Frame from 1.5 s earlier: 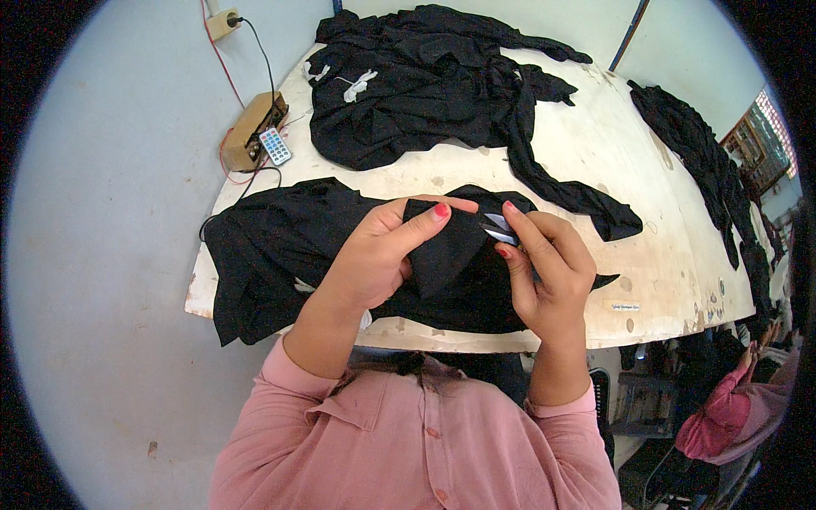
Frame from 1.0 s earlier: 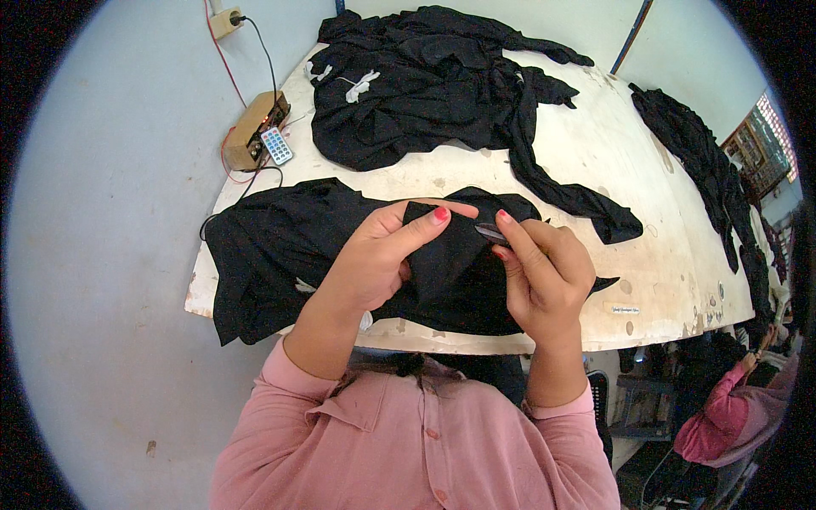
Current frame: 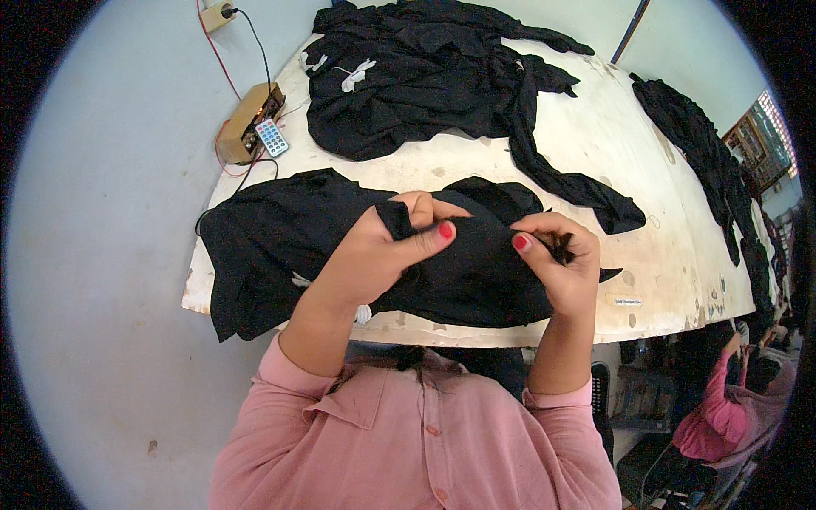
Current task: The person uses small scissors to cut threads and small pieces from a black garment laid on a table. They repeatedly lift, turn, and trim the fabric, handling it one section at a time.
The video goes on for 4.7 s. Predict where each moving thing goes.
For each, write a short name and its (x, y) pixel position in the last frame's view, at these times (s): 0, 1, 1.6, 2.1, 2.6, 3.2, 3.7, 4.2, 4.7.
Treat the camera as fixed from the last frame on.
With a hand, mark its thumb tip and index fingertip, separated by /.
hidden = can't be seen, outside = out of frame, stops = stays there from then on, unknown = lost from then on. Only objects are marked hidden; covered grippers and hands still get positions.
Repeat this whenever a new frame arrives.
small thread snips: (556, 245) (540, 237) (513, 236) (507, 233) (503, 231) (511, 232) (505, 230) (497, 228) (561, 245)
left hand: (457, 230)/(421, 225) (465, 216)/(474, 204) (470, 215)/(482, 210) (470, 214)/(482, 198) (474, 216)/(485, 197) (476, 212)/(485, 193) (481, 216)/(491, 199) (478, 216)/(490, 199) (360, 161)/(376, 155)
right hand: (511, 239)/(515, 220) (496, 252)/(530, 190) (514, 248)/(518, 211) (512, 246)/(514, 209) (510, 246)/(509, 208) (513, 246)/(517, 208) (513, 246)/(512, 210) (513, 245)/(508, 212) (518, 254)/(527, 243)

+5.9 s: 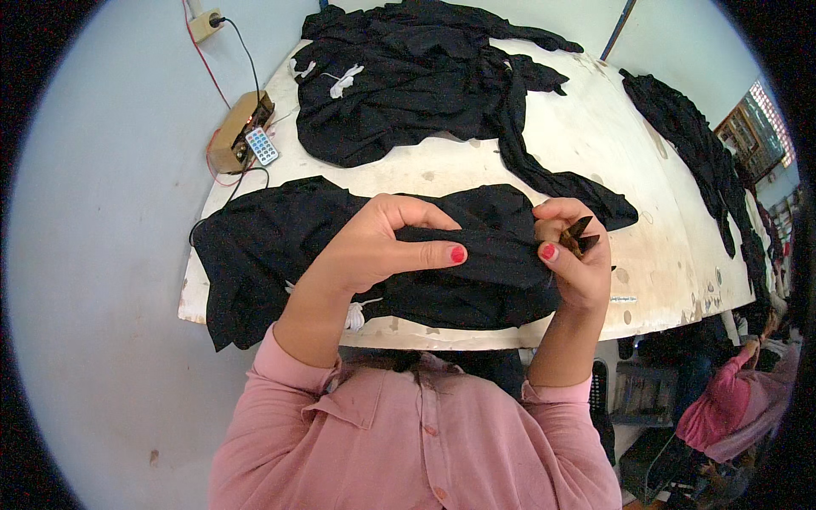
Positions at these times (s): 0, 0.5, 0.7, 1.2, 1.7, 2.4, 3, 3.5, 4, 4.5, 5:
small thread snips: (576, 238) (515, 267) (507, 268) (518, 248) (567, 239) (571, 222) (580, 220) (516, 238) (532, 258) (551, 267) (549, 230)
left hand: (458, 256)/(460, 241) (459, 237)/(466, 228) (459, 234)/(463, 225) (458, 237)/(467, 224) (408, 197)/(413, 192) (381, 178)/(400, 207) (367, 204)/(380, 219) (384, 190)/(368, 156) (389, 132)/(396, 129) (481, 253)/(468, 233) (476, 197)/(469, 205)
right hand: (535, 250)/(534, 208) (492, 240)/(504, 213) (482, 247)/(488, 232) (482, 246)/(486, 224) (539, 239)/(537, 220) (549, 214)/(554, 199) (530, 211)/(533, 192) (476, 250)/(481, 236) (490, 260)/(505, 256) (504, 267)/(509, 252) (528, 249)/(550, 194)

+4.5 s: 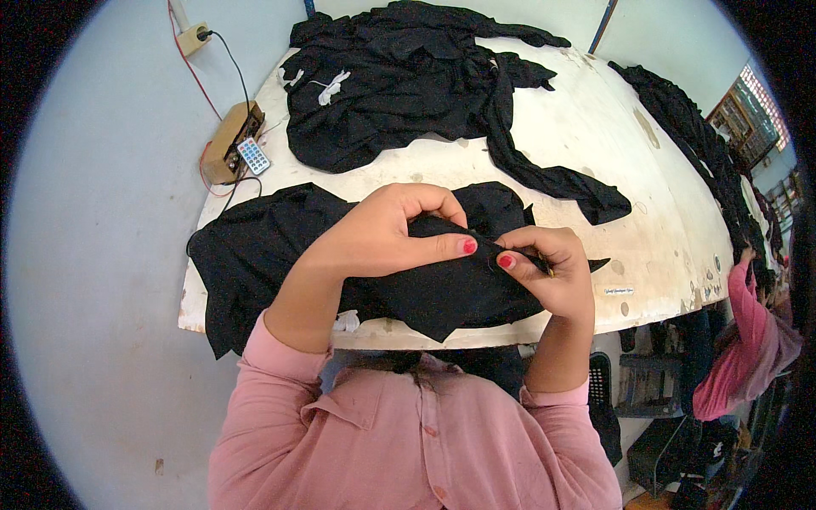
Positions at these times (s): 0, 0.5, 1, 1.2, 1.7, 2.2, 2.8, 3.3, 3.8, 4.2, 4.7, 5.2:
small thread snips: (541, 263) (535, 225) (488, 229) (486, 230) (488, 236) (551, 242) (551, 221) (562, 237) (516, 227) (508, 234) (512, 238) (514, 248)
left hand: (467, 251)/(455, 232) (460, 196)/(455, 204) (465, 198)/(464, 206) (467, 202)/(466, 210) (470, 203)/(472, 218) (363, 157)/(370, 157) (474, 256)/(489, 177) (493, 180)/(484, 178) (502, 186)/(487, 191) (506, 199)/(492, 200) (495, 219)/(497, 206) (508, 232)/(505, 218)
right hand: (493, 264)/(498, 249) (515, 245)/(535, 189) (497, 238)/(489, 209) (496, 242)/(487, 212) (497, 250)/(488, 222) (510, 259)/(513, 247) (512, 219)/(505, 210) (505, 237)/(509, 223) (525, 244)/(508, 211) (515, 244)/(502, 224) (521, 246)/(499, 237) (521, 251)/(490, 242)

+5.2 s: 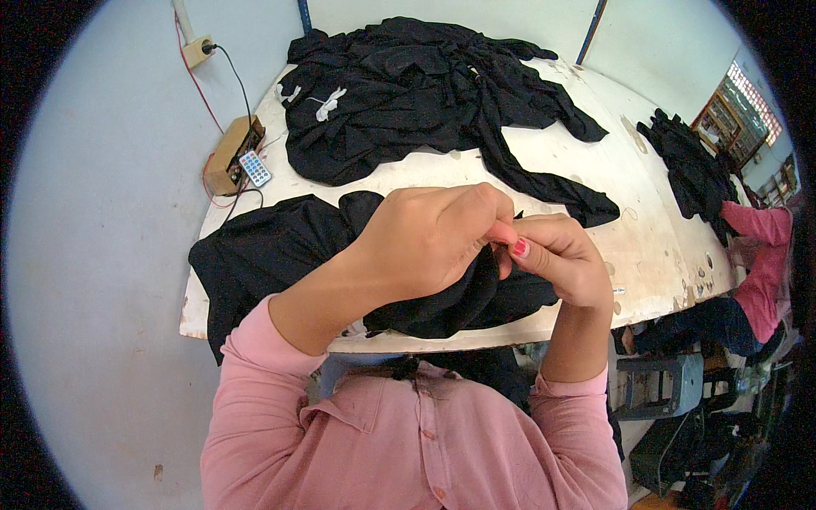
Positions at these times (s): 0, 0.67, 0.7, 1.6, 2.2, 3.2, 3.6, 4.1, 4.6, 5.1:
small thread snips: (504, 245) (496, 250) (496, 249) (516, 250) (488, 308) (472, 235) (477, 229) (518, 275) (588, 200) (564, 128)
black garment with white flower: (393, 283) (392, 289) (392, 289) (397, 278) (387, 277) (379, 275) (378, 275) (370, 263) (378, 239) (356, 203)
left hand: (497, 228)/(494, 216) (488, 227)/(482, 217) (488, 228)/(482, 218) (489, 187)/(478, 198) (429, 235)/(446, 228) (448, 255)/(455, 238) (446, 254)/(454, 234) (315, 172)/(331, 157) (240, 161)/(243, 148) (192, 65)/(201, 68)
right hand: (511, 247)/(482, 240) (507, 251)/(476, 250) (507, 253)/(476, 251) (496, 274)/(477, 247) (472, 261)/(482, 260) (478, 250)/(476, 216) (477, 247)/(482, 212) (501, 267)/(506, 244) (565, 191)/(551, 182) (521, 148)/(529, 137)

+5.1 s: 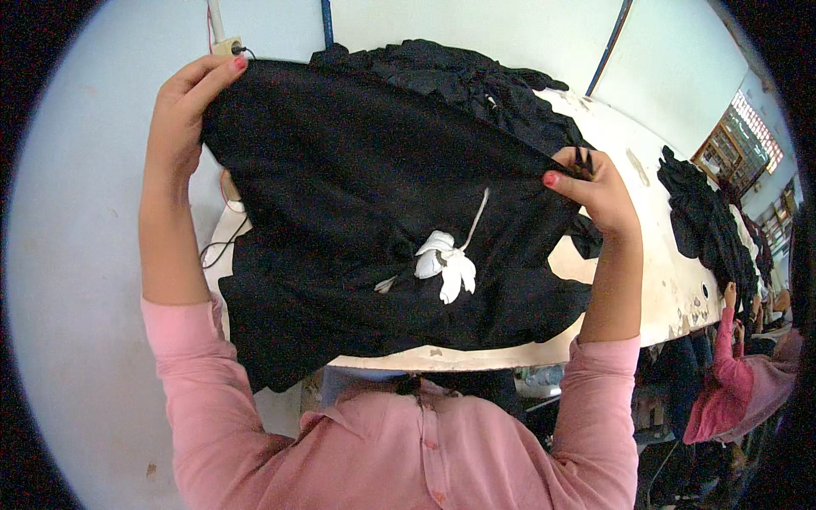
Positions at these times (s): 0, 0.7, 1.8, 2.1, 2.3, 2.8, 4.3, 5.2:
small thread snips: (581, 167) (587, 229) (513, 283) (610, 279) (668, 294) (510, 269) (526, 272) (613, 218)
black garment with white flower: (389, 223) (396, 290) (410, 294) (406, 289) (410, 283) (410, 294) (426, 290) (432, 258)
left hand: (237, 64)/(244, 68) (347, 205)/(348, 180) (448, 280)/(457, 266) (435, 275)/(447, 261) (437, 268)/(448, 257) (455, 279)/(457, 269) (437, 228)/(430, 236) (284, 145)/(295, 138)
right hand: (541, 184)/(549, 173) (552, 241)/(542, 228) (478, 263)/(478, 261) (630, 272)/(612, 280) (666, 283)/(667, 284) (475, 263)/(474, 255) (485, 279)/(490, 259) (582, 227)/(581, 217)

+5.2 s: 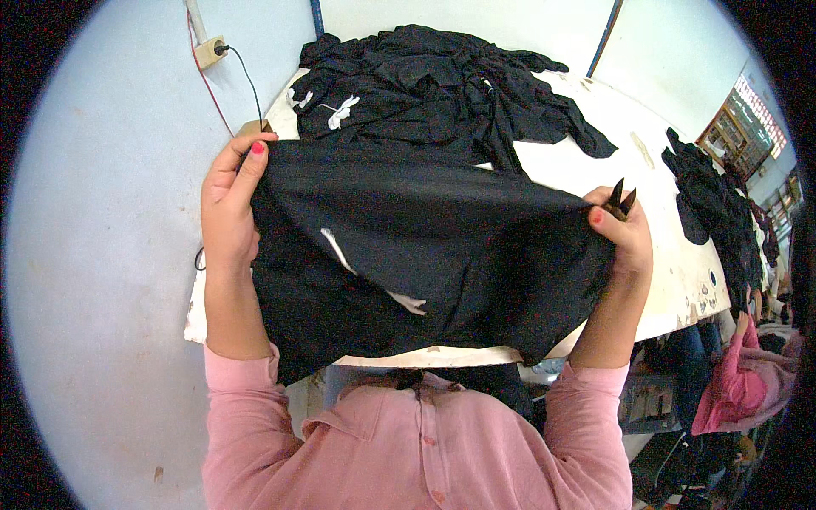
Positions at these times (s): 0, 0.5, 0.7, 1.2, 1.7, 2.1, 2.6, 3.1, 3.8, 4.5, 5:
small thread snips: (617, 205) (588, 253) (595, 239) (664, 231) (465, 248) (426, 212) (659, 285) (639, 283) (404, 201) (619, 289) (636, 360)
black garment with white flower: (421, 255) (420, 281) (407, 268) (448, 255) (414, 280) (422, 278) (424, 280) (419, 285) (437, 285) (416, 264) (422, 273)
left hand: (261, 145)/(273, 136) (241, 225)/(241, 212) (192, 197)/(190, 186) (413, 376)/(425, 357) (311, 276)/(310, 241) (341, 288)/(364, 236) (318, 302)/(313, 266) (293, 289)/(296, 271) (415, 328)/(403, 288) (254, 286)/(247, 244) (339, 278)/(337, 267)
right hand: (584, 216)/(583, 204) (578, 247)/(585, 237) (588, 243)/(588, 217) (668, 211)/(660, 204) (462, 246)/(460, 233) (399, 221)/(410, 206) (663, 258)/(656, 251) (644, 264)/(633, 254) (387, 228)/(397, 200) (604, 297)/(607, 292) (638, 371)/(647, 366)

